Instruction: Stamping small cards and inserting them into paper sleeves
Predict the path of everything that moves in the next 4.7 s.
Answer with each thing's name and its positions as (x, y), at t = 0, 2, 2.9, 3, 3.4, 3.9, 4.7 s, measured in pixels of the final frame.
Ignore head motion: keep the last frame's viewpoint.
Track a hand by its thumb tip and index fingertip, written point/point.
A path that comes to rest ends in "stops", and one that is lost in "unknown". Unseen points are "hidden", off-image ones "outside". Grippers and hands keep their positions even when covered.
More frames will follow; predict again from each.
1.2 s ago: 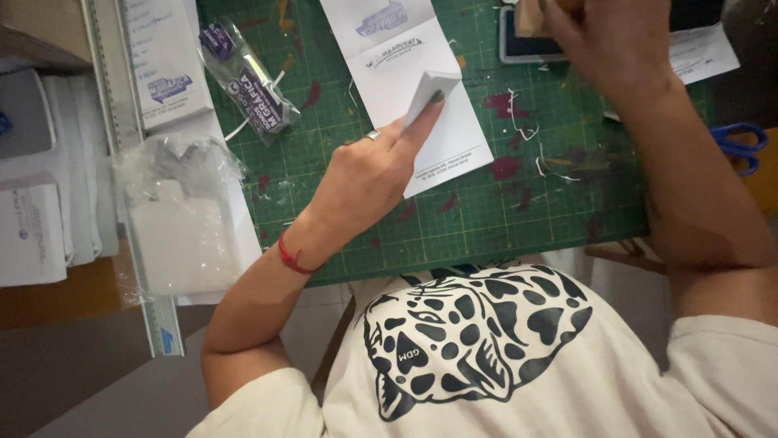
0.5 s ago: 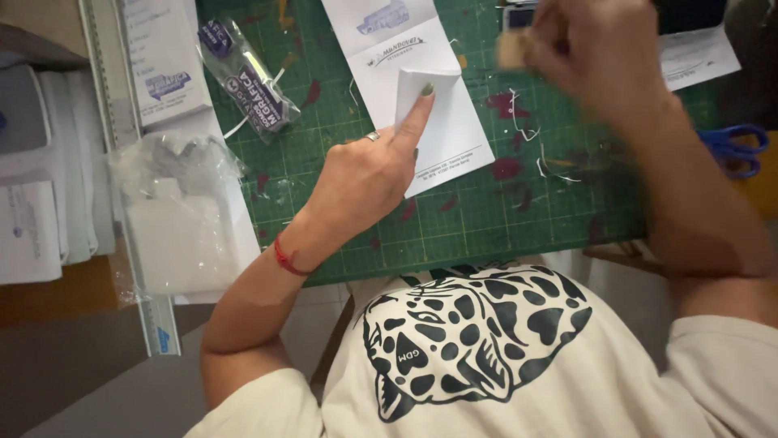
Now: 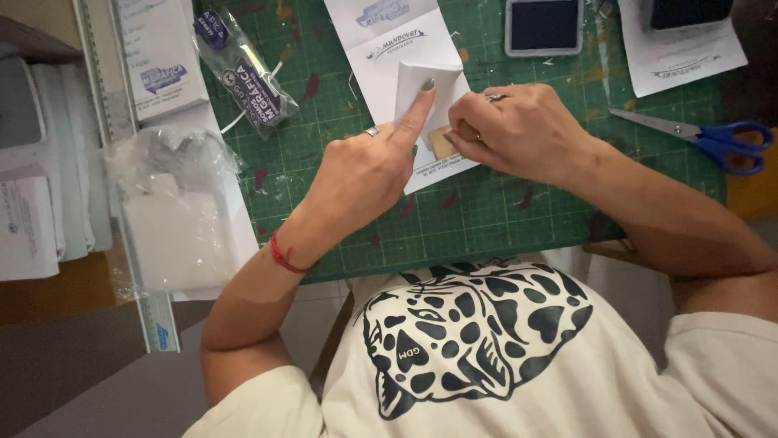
wooden rubber stamp: (447, 141) (540, 45) (500, 114) (499, 114) (501, 107) (498, 111) (542, 17)
left hand: (404, 144)/(426, 94) (422, 184)/(432, 105) (420, 185)/(430, 100) (418, 184)/(429, 100) (438, 192)/(436, 102) (435, 170)/(442, 104) (422, 170)/(467, 123)
right hand: (452, 130)/(467, 122) (553, 34)/(571, 14) (503, 98)/(515, 87) (501, 98)/(514, 88) (502, 95)/(511, 86) (498, 96)/(507, 86) (556, 8)/(575, 15)

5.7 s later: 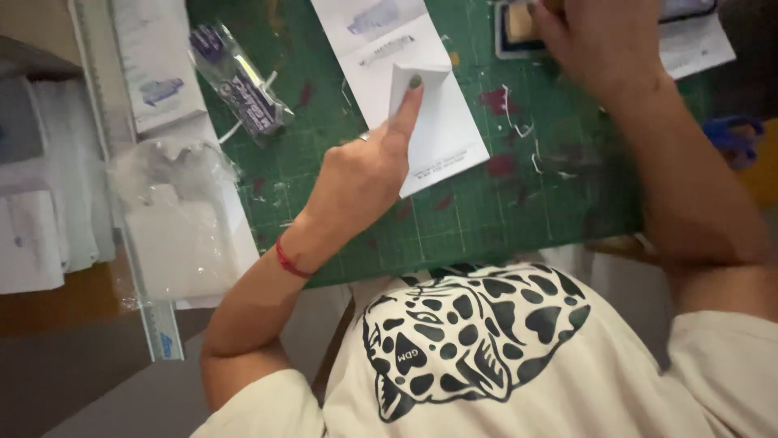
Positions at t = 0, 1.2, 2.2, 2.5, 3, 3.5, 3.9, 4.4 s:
wooden rubber stamp: hidden (432, 148) (509, 80) (508, 77) (515, 68) (506, 111) (501, 109) (493, 115)
left hand: (392, 138)/(413, 95) (392, 141)/(409, 89) (422, 183)/(439, 125) (415, 194)/(442, 127) (412, 172)/(435, 121) (403, 159)/(432, 116) (411, 165)/(433, 117) (420, 187)/(435, 123)

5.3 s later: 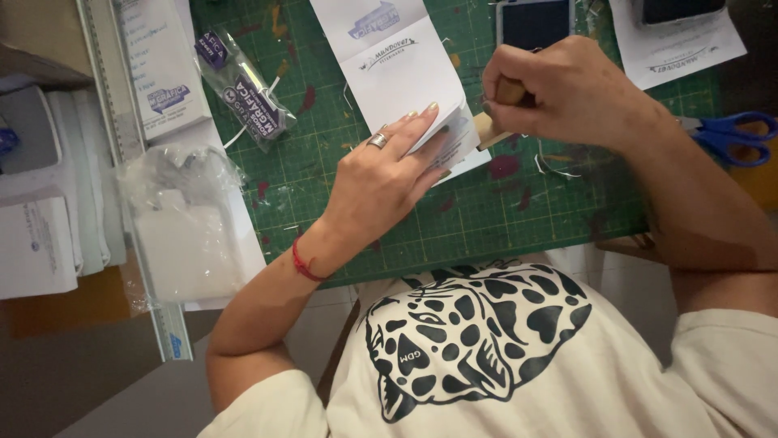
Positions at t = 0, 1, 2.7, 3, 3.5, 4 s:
wooden rubber stamp: (492, 119) (486, 128) (530, 15) (452, 142) (435, 148) (434, 151)
left hand: (444, 166)/(444, 131) (444, 152)/(452, 138) (396, 143)/(423, 108) (399, 145)/(417, 99) (401, 148)/(418, 101) (403, 155)/(423, 102)
right hand: (492, 110)/(495, 90) (491, 114)/(492, 99) outside/(565, 6) (455, 131)/(471, 116) (440, 141)/(458, 128) (441, 134)/(460, 133)

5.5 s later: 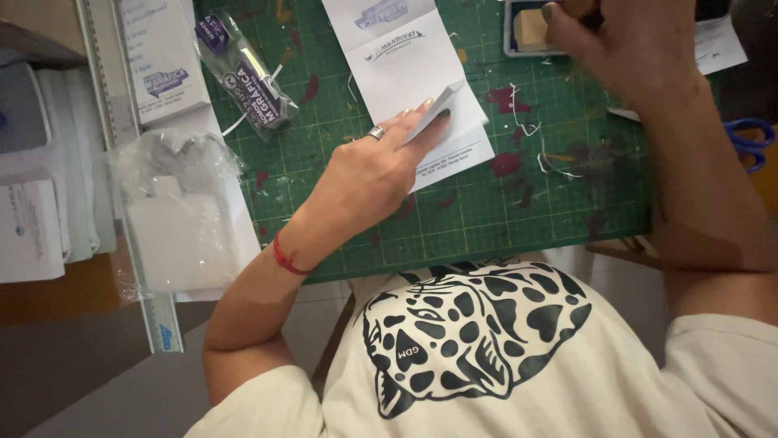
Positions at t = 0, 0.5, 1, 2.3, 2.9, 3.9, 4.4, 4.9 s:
wooden rubber stamp: hidden (534, 20) hidden (439, 145) (520, 60) hidden hidden (533, 15)
left hand: (403, 150)/(442, 118) (386, 135)/(445, 108) (397, 135)/(423, 95) (402, 144)/(430, 98) (430, 185)/(454, 123) (391, 142)/(448, 111) (389, 143)/(434, 106) (400, 138)/(425, 100)

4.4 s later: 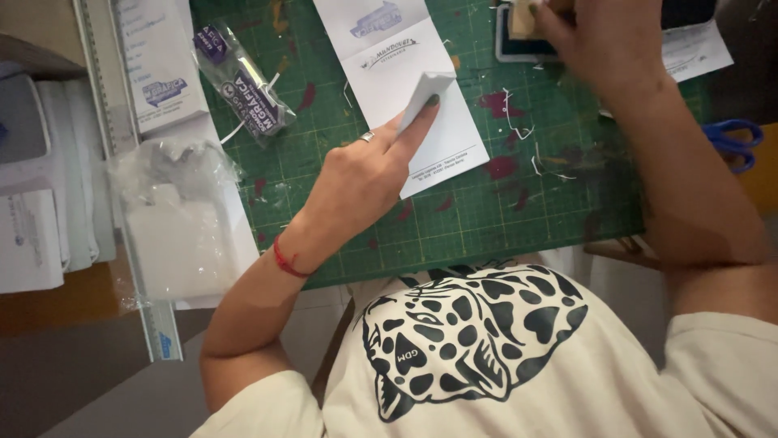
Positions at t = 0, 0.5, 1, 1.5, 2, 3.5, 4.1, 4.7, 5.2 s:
wooden rubber stamp: hidden (525, 22) (442, 142) (434, 147) (436, 146) (527, 52) (495, 114) (490, 116) (489, 115)
left hand: (385, 149)/(429, 112) (396, 143)/(420, 106) (399, 142)/(420, 103) (400, 147)/(422, 104) (399, 145)/(426, 107) (415, 178)/(432, 115) (416, 180)/(432, 115) (437, 188)/(441, 119) (453, 152)/(448, 141)

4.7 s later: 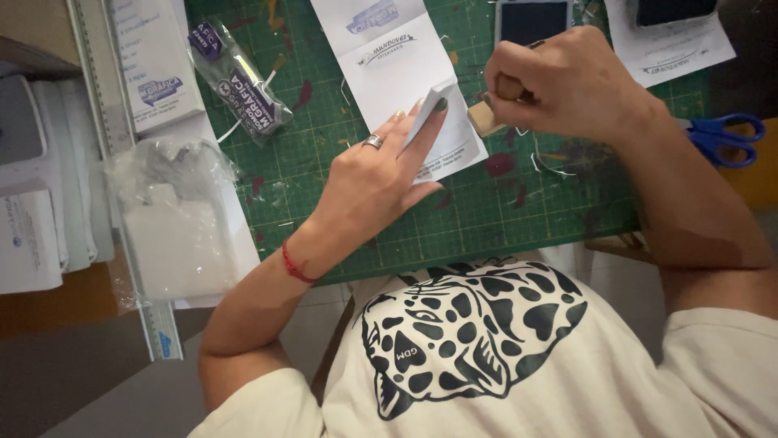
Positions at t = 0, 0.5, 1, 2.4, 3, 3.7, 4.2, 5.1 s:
wooden rubber stamp: (489, 112) (487, 111) (486, 111) (493, 131) (491, 132) (491, 137) (515, 122) (526, 16)
left hand: (436, 185)/(439, 116) (451, 149)/(446, 139) (445, 166)/(447, 129) (439, 152)/(426, 154) (445, 168)/(432, 147) (438, 163)/(430, 149) (427, 154)/(433, 142) (390, 129)/(452, 112)
right hand: (491, 92)/(503, 89) (486, 98)/(496, 85) (485, 95)/(496, 81) (472, 122)/(486, 105) (470, 125)/(485, 107) (475, 122)/(490, 106) (509, 91)/(523, 90) (538, 2)/(560, 12)

